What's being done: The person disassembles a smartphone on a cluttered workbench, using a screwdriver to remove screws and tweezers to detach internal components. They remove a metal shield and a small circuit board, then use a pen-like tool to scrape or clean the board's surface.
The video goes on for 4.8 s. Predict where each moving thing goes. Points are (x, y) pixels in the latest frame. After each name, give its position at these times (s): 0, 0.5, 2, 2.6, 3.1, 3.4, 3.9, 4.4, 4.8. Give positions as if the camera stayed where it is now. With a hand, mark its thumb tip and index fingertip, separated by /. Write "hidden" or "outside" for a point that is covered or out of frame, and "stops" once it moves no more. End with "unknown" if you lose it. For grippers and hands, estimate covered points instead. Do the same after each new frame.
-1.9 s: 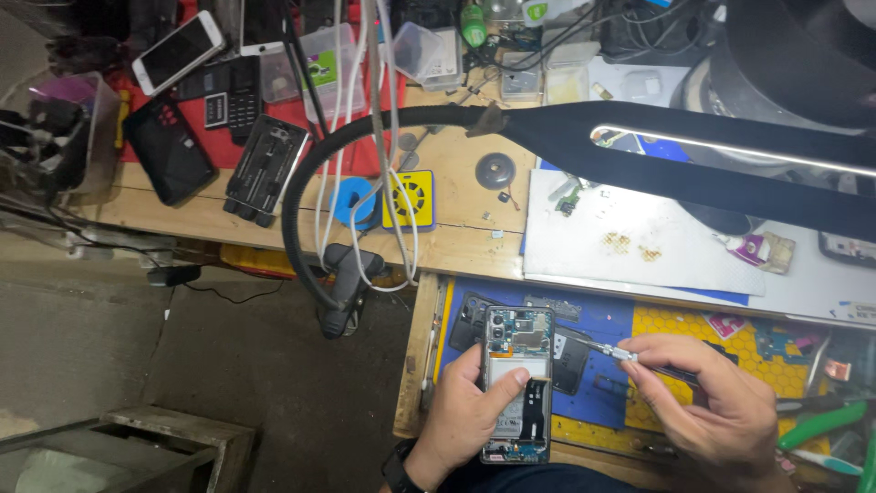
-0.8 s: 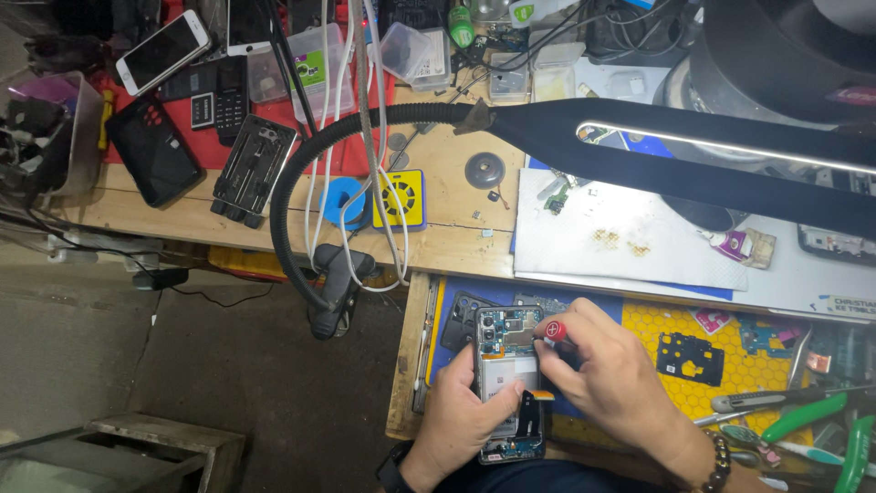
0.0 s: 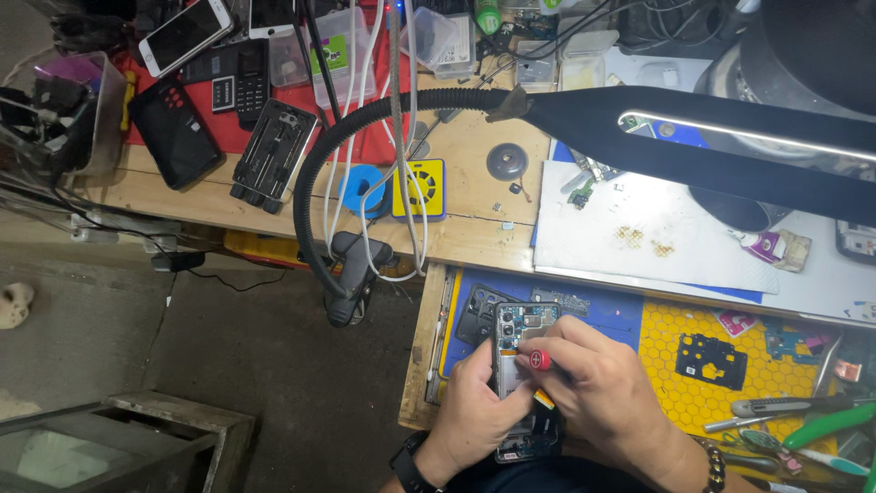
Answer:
opened smartphone body: (520, 382) (522, 385) (533, 387) stops
red-capped precision screwdriver: (535, 360) (555, 347) (603, 342) (589, 341) (586, 334) (589, 335) (618, 342) (605, 339) (611, 360)
left hand: (540, 376)/(534, 354) (536, 380)/(533, 357) (543, 390)/(546, 359) stops
right hand: (528, 371)/(525, 349) (530, 364)/(533, 353) (574, 349)/(578, 333) (568, 348)/(576, 335) (563, 339)/(576, 330) (566, 342)/(577, 330) (587, 351)/(583, 327) (571, 350)/(580, 339) (579, 362)/(590, 348)

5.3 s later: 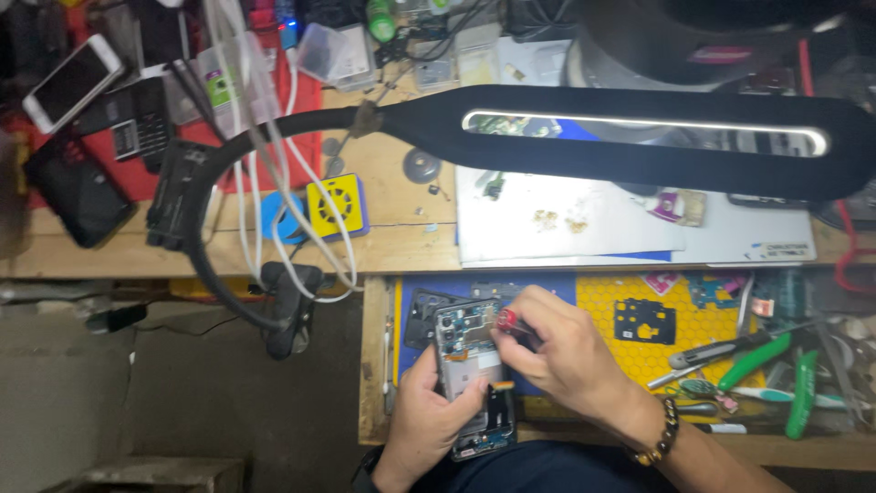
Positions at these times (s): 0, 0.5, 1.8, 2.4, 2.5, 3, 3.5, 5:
opened smartphone body: (475, 379) (459, 376) (453, 377) (462, 372) (465, 372) (463, 372) (463, 371) (457, 376)
red-capped precision screwdriver: (515, 326) (584, 325) (657, 365) stops
metal tweezers: (745, 307) (745, 307) (751, 299) (720, 318) (695, 318) (548, 316) (536, 318) (519, 332)
small blue phone circuit board: (468, 327) (450, 325) (443, 323) (455, 321) stops
left hand: (485, 380)/(481, 347) (463, 375)/(459, 347) (446, 363)/(450, 338) (456, 359)/(463, 340) (460, 362)/(468, 344) (462, 359)/(470, 339) (462, 359)/(469, 336) (450, 349)/(461, 332)
right hand: (501, 339)/(505, 327) (567, 344)/(554, 311) (744, 319)/(764, 310) (711, 321)/(728, 303) (697, 324)/(714, 306) (550, 333)/(533, 313) (544, 338)/(523, 319) (526, 343)/(515, 326)

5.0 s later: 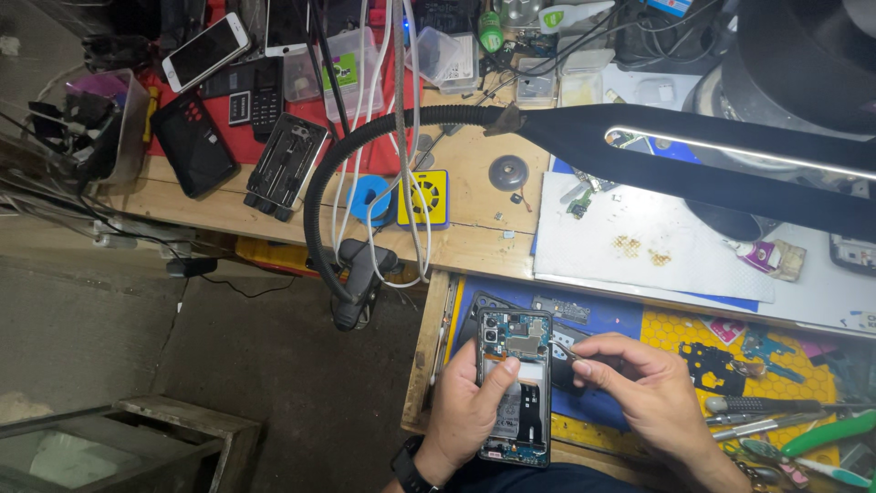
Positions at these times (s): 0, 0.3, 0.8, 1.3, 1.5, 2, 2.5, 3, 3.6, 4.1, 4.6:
metal tweezers: (582, 357) (581, 352) (586, 346) (577, 345) (577, 341) (578, 342) (580, 342) (581, 339) (582, 345) stops
left hand: (512, 360)/(524, 346) (513, 356)/(523, 344) (523, 362)/(528, 347) (528, 366)/(528, 353) stops
right hand: (583, 370)/(574, 352) (588, 368)/(581, 351) (558, 377)/(568, 316) (544, 370)/(559, 321) (545, 369)/(560, 321) (547, 370)/(562, 322) (548, 369)/(563, 324) (548, 371)/(562, 326) stops

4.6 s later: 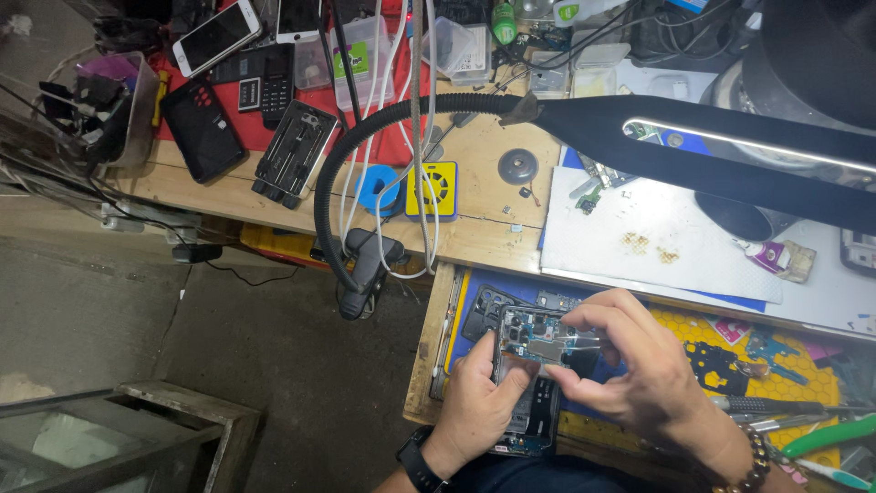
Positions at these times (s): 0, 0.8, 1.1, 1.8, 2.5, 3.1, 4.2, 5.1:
opened smartphone body: (527, 385) (479, 360) (486, 372) (554, 355) (534, 371) stops
metal tweezers: (586, 342) (671, 311) (685, 303) (637, 328) (620, 337) (628, 330) (642, 319) (649, 329)
small blue phone circuit board: (535, 337) (601, 296) (613, 293) (580, 310) (569, 323) (566, 323) (557, 314) (563, 315)
left hand: (533, 362)/(532, 345) (471, 352)/(470, 310) (475, 358)/(460, 304) (539, 353)/(552, 313) (550, 340)/(557, 295) (534, 316)/(551, 302) (525, 314)/(532, 297) (525, 318)/(529, 301)
right hand: (555, 370)/(571, 317) (622, 334)/(624, 287) (639, 325)/(634, 285) (627, 320)/(593, 338) (608, 324)/(579, 344) (589, 342)/(579, 342) (600, 321)/(585, 331) (599, 334)/(596, 325)

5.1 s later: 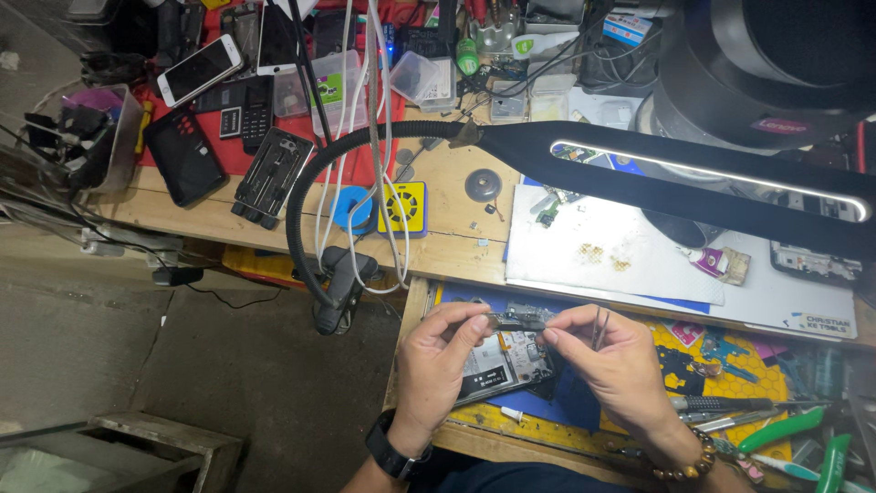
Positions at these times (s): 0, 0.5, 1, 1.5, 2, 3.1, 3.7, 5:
metal tweezers: (600, 330) (579, 350) (565, 347) (593, 327) (569, 338) (527, 333) (529, 340) (530, 341)
small blue phone circuit board: (520, 319) (510, 321) (509, 322) (520, 323) (510, 332) (492, 338) (461, 345) (494, 337)
left hand: (484, 323)/(488, 307) (474, 323)/(483, 303) (477, 321)/(486, 299) (494, 334)/(498, 312) (489, 334)/(497, 318) (478, 329)/(489, 317) (442, 323)/(451, 311) (483, 327)/(489, 314)
right hand: (556, 337)/(552, 328) (551, 351)/(544, 337) (541, 351)/(540, 329) (556, 332)/(546, 326) (536, 341)/(538, 323) (510, 340)/(517, 333) (526, 350)/(523, 332) (515, 350)/(512, 337)

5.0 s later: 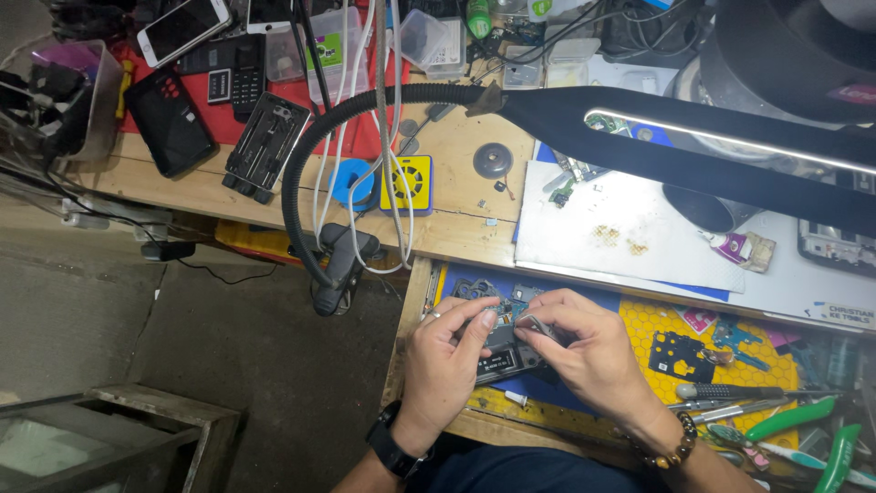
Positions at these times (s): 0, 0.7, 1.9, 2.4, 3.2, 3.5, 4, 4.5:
metal tweezers: (541, 327) (544, 326) (544, 332) (557, 323) (550, 328) (560, 325) (546, 337) (535, 334)
left hand: (493, 313)/(499, 299) (499, 318)/(507, 306) (504, 323)/(514, 312) (486, 316)/(492, 304) (484, 316)/(492, 303) (495, 323)/(506, 310) (493, 330)/(498, 307) (494, 338)/(493, 305)
right hand: (525, 337)/(522, 323) (523, 339)/(524, 330) (525, 348)/(526, 338) (532, 335)/(533, 319) (537, 334)/(536, 319) (538, 335)/(530, 313) (545, 339)/(538, 324) (532, 343)/(527, 328)

